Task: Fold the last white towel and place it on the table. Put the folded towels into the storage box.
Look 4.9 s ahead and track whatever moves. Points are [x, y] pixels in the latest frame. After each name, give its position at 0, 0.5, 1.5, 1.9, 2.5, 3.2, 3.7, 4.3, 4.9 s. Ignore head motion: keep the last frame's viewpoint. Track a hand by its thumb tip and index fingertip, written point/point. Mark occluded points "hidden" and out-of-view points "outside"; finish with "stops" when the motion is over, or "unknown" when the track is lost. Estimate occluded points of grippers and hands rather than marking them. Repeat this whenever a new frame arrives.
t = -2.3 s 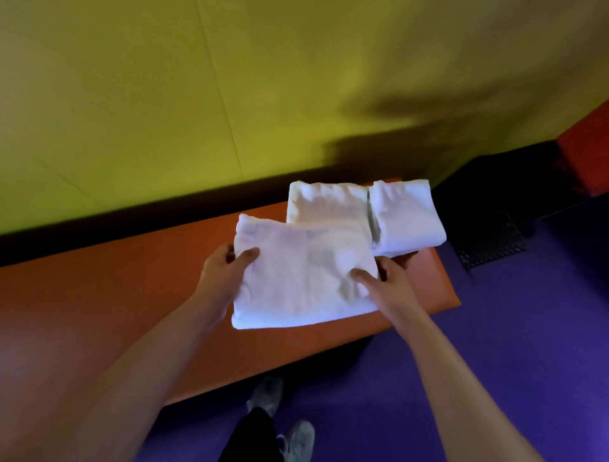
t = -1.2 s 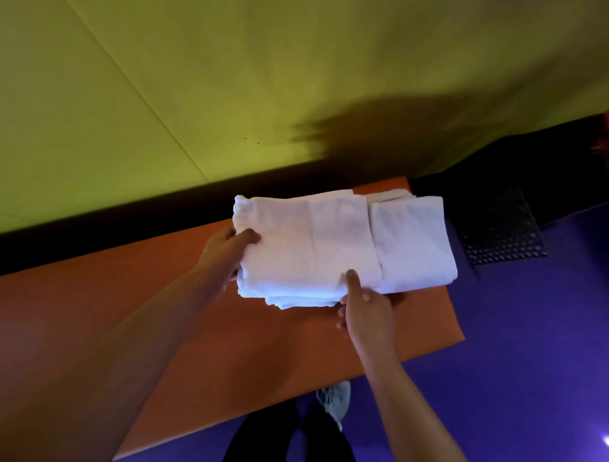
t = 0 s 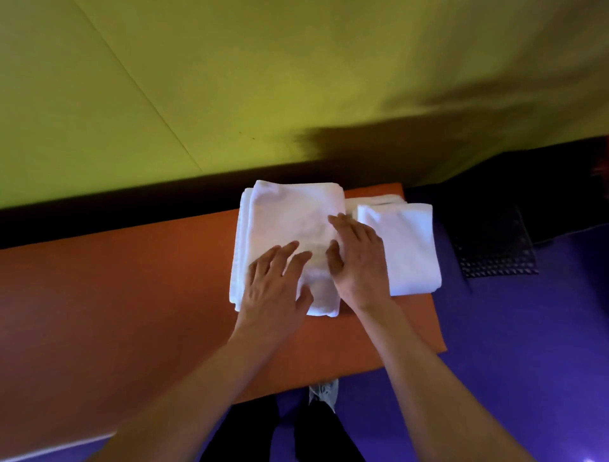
large folded white towel: [288, 248] [266, 247] stops
stack of small folded white towels: [398, 246] [398, 246] [405, 237] [399, 237] [453, 223] outside outside [579, 194] [522, 200]
left hand: [304, 288]/[305, 256] [378, 266]/[381, 235] [401, 259]/[402, 233] [402, 260]/[394, 233] [462, 252]/[463, 218] outside outside [603, 201]/[597, 185] [545, 207]/[533, 194]
right hand: [335, 243]/[332, 218] [418, 256]/[416, 231] [419, 272]/[418, 226] [408, 272]/[411, 232] [460, 263]/[475, 220] outside outside [603, 209]/[605, 184] [542, 210]/[540, 190]

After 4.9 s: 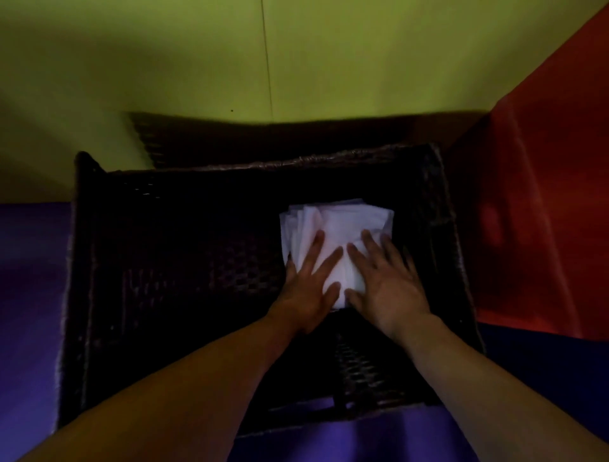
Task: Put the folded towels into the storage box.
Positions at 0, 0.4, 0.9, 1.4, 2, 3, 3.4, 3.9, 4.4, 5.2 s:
stack of small folded white towels: [336, 252] [338, 254] [348, 248] stops
left hand: [343, 283]/[336, 244] [329, 289]/[330, 246] outside/[37, 210] unknown
right hand: [342, 287]/[351, 237] [343, 287]/[354, 234] [128, 316]/[217, 154] unknown

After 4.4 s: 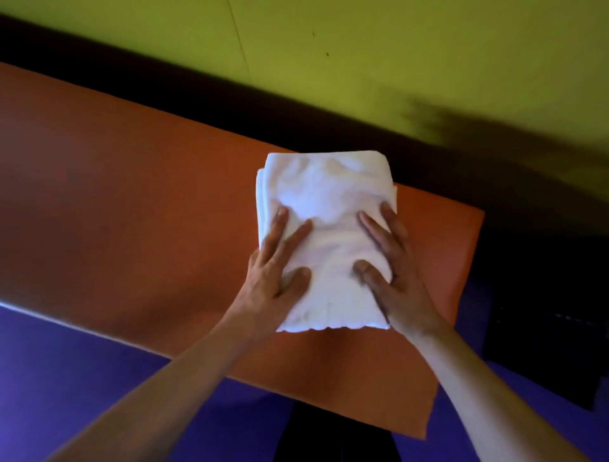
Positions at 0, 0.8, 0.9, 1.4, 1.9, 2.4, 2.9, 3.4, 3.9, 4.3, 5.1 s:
large folded white towel: [328, 240] [328, 229] [328, 231] [507, 285] outside outside outside outside outside [601, 307] [602, 313]
stack of folded white towels: [330, 250] [327, 260] [327, 260] [482, 313] outside outside outside outside outside [569, 312] hidden
left hand: [307, 270]/[305, 223] [321, 261]/[309, 208] [324, 263]/[312, 209] [541, 336]/[551, 261] outside outside outside outside outside outside/[591, 287] [580, 330]/[592, 303]
right hand: [355, 258]/[362, 217] [346, 264]/[371, 208] [349, 266]/[374, 211] [555, 346]/outside outside outside outside outside outside [596, 318]/[607, 294] [604, 340]/outside

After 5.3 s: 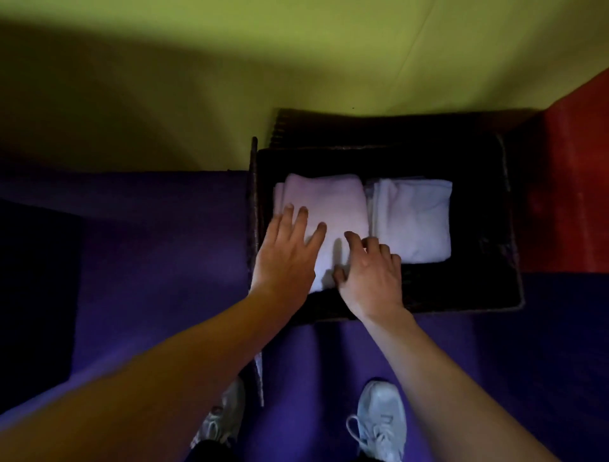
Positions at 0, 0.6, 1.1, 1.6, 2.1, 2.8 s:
dark brown woven box lid: [255, 267] [252, 263] [234, 281] [367, 258] [370, 264] [380, 234]
left hand: [311, 262]/[321, 216] [266, 323]/[252, 271] [257, 381]/[246, 312] [314, 379]/[352, 330] [298, 348]/[280, 291] [288, 317]/[291, 269]
right hand: [337, 265]/[348, 233] [275, 242]/[262, 240] [261, 269]/[269, 269] [422, 339]/[430, 351] [478, 308]/[509, 289] [501, 271]/[516, 265]

